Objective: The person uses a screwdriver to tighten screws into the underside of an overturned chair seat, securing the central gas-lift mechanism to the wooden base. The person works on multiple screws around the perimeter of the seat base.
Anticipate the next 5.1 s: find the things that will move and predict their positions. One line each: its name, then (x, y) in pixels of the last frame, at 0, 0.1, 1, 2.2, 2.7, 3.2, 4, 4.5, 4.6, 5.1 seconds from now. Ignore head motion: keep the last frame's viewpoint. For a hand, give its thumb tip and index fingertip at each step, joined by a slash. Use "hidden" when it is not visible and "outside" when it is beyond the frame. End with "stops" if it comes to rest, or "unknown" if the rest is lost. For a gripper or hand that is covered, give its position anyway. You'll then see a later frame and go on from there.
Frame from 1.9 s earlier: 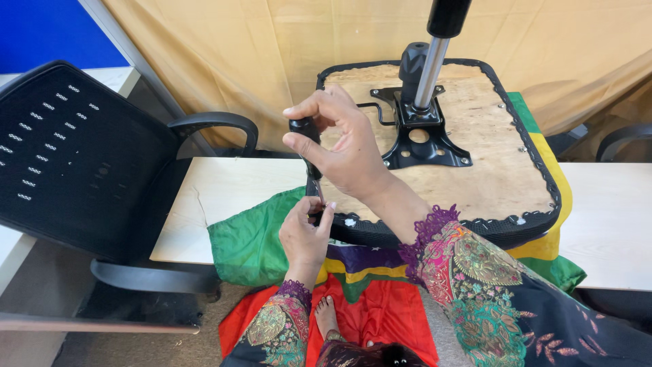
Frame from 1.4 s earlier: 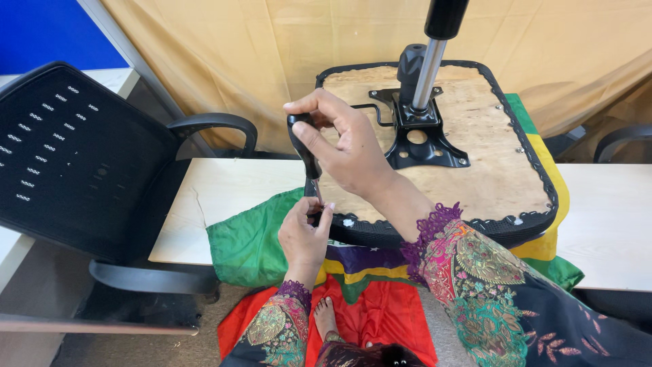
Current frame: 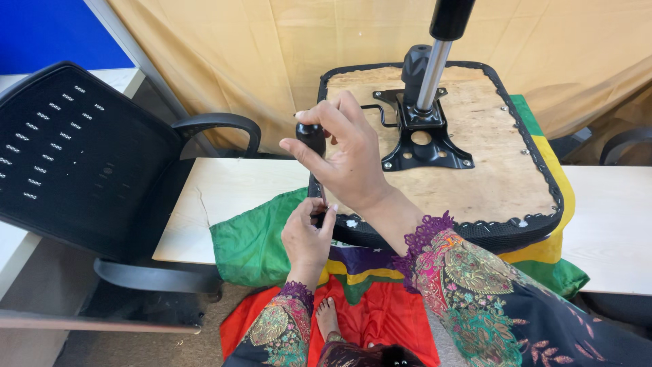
black-handled screwdriver: (316, 163) (314, 165) (311, 166) (318, 163) (309, 167) (312, 165) (315, 166) (305, 171) (304, 171) (310, 165)
right hand: (285, 143)/(302, 122) (291, 139)/(296, 120) (284, 140)/(292, 126) (288, 141)/(305, 127) (282, 149)/(286, 130) (298, 133)/(288, 122) (291, 141)/(299, 127) (279, 151)/(279, 134) (273, 158)/(279, 137) (292, 139)/(286, 120)

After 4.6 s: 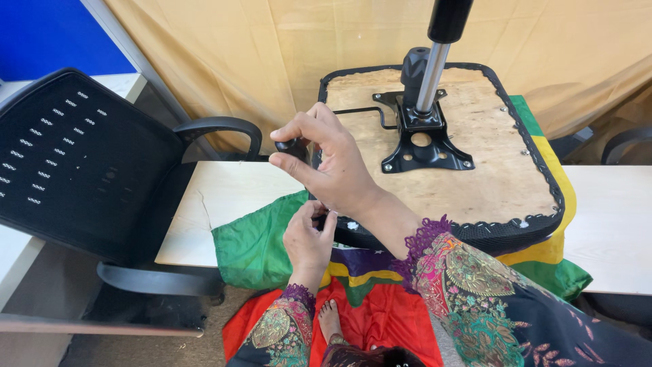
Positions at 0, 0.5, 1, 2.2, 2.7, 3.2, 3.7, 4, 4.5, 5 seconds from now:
black-handled screwdriver: (305, 173) (311, 168) (312, 167) (315, 167) (319, 167) (316, 171) (315, 169) (318, 167) (319, 169) (310, 171)
right hand: (274, 161)/(279, 141) (292, 142)/(286, 124) (299, 136)/(290, 121) (301, 142)/(296, 117) (287, 153)/(301, 131) (290, 142)/(299, 132) (292, 140)/(300, 131) (298, 133)/(305, 124) (287, 142)/(303, 128) (278, 157)/(290, 137)

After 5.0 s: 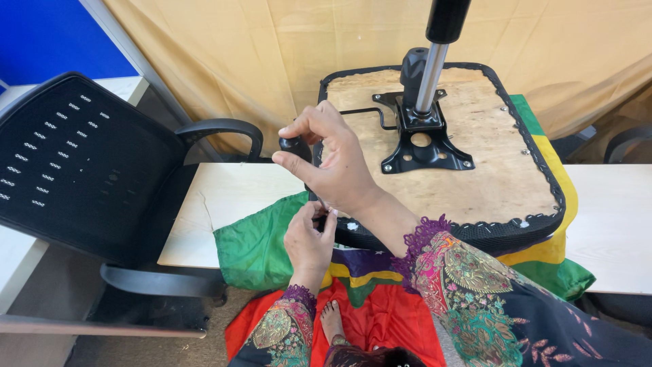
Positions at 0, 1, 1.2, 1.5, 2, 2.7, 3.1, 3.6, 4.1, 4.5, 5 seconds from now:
right hand: (276, 159)/(288, 139) (300, 133)/(291, 121) (293, 143)/(300, 132) (300, 137)/(297, 125) (291, 145)/(302, 132) (296, 140)/(293, 129) (290, 147)/(305, 133) (281, 154)/(290, 139) (283, 156)/(283, 129) (294, 139)/(292, 120) (288, 147)/(293, 127)

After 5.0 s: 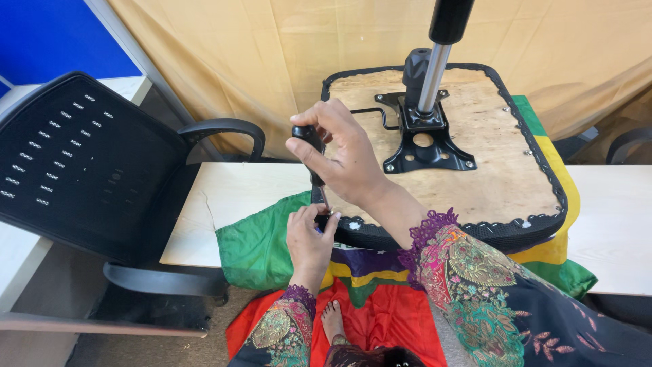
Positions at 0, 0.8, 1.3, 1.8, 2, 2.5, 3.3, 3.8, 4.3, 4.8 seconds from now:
right hand: (292, 146)/(297, 126) (309, 133)/(299, 124) (293, 145)/(309, 131) (295, 146)/(303, 136) (291, 148)/(307, 134) (292, 152)/(303, 138) (285, 156)/(299, 144) (276, 164)/(286, 149) (295, 143)/(289, 131) (304, 143)/(297, 128)

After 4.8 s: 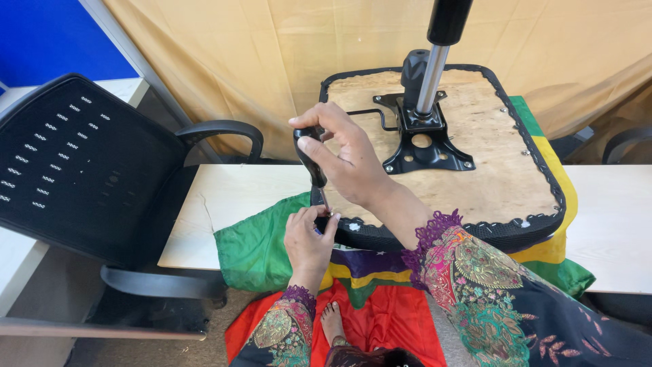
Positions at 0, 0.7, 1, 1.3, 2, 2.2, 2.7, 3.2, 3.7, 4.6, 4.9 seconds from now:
right hand: (302, 144)/(294, 129) (292, 154)/(288, 135) (283, 156)/(290, 139) (295, 143)/(296, 132) (303, 137)/(295, 132) (302, 142)/(298, 130) (306, 135)/(297, 126) (305, 137)/(298, 125) (289, 155)/(305, 138) (311, 135)/(303, 128) (299, 143)/(304, 134)

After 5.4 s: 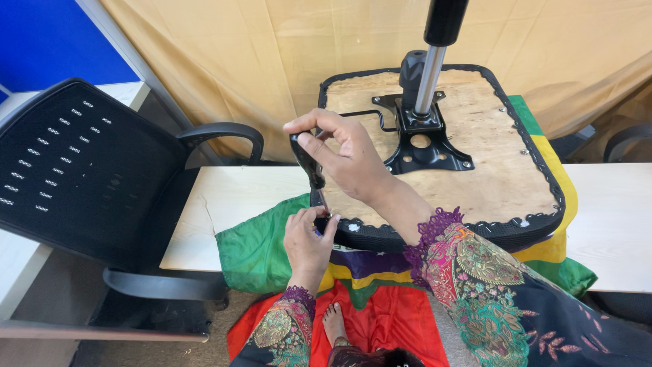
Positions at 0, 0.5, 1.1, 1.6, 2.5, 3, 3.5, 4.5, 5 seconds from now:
right hand: (299, 142)/(289, 135) (298, 142)/(293, 138) (292, 149)/(305, 140) (289, 157)/(304, 146) (292, 156)/(299, 141) (285, 163)/(300, 148) (288, 159)/(292, 144) (289, 156)/(296, 142) (284, 162)/(297, 144)

